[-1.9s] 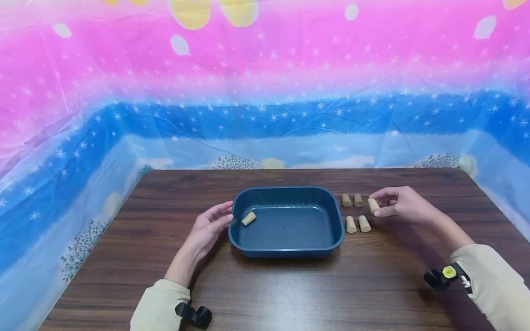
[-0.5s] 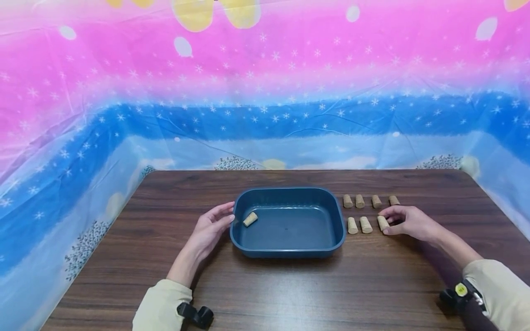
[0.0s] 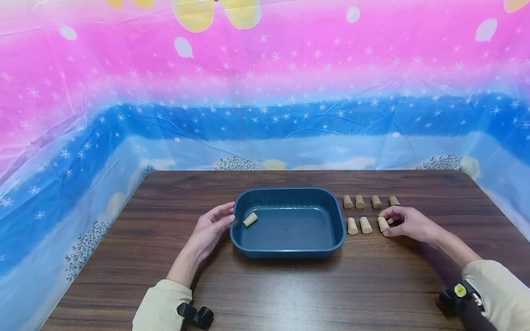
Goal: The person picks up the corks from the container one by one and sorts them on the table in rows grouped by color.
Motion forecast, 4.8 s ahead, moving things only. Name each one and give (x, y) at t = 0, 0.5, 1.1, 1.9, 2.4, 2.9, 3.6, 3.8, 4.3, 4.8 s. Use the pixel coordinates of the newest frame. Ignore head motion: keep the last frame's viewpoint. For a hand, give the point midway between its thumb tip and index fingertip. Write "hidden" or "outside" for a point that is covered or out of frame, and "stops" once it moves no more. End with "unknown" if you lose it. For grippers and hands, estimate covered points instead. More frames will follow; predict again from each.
right hand: (369, 223) (369, 223) (368, 221) (374, 220) (373, 220) (375, 219) (346, 198) (327, 193) (279, 183) (245, 201)

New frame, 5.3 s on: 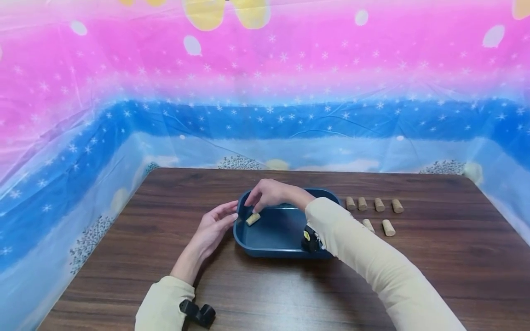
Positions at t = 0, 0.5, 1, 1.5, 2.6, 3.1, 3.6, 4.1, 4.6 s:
light tan cork: (253, 219) (253, 218) (252, 220) (257, 221) (278, 194) (320, 184) (355, 186) (386, 200) (403, 219)
right hand: (246, 207) (248, 212) (247, 217) (248, 221) (270, 195) (309, 185) (343, 185) (373, 195) (389, 213)

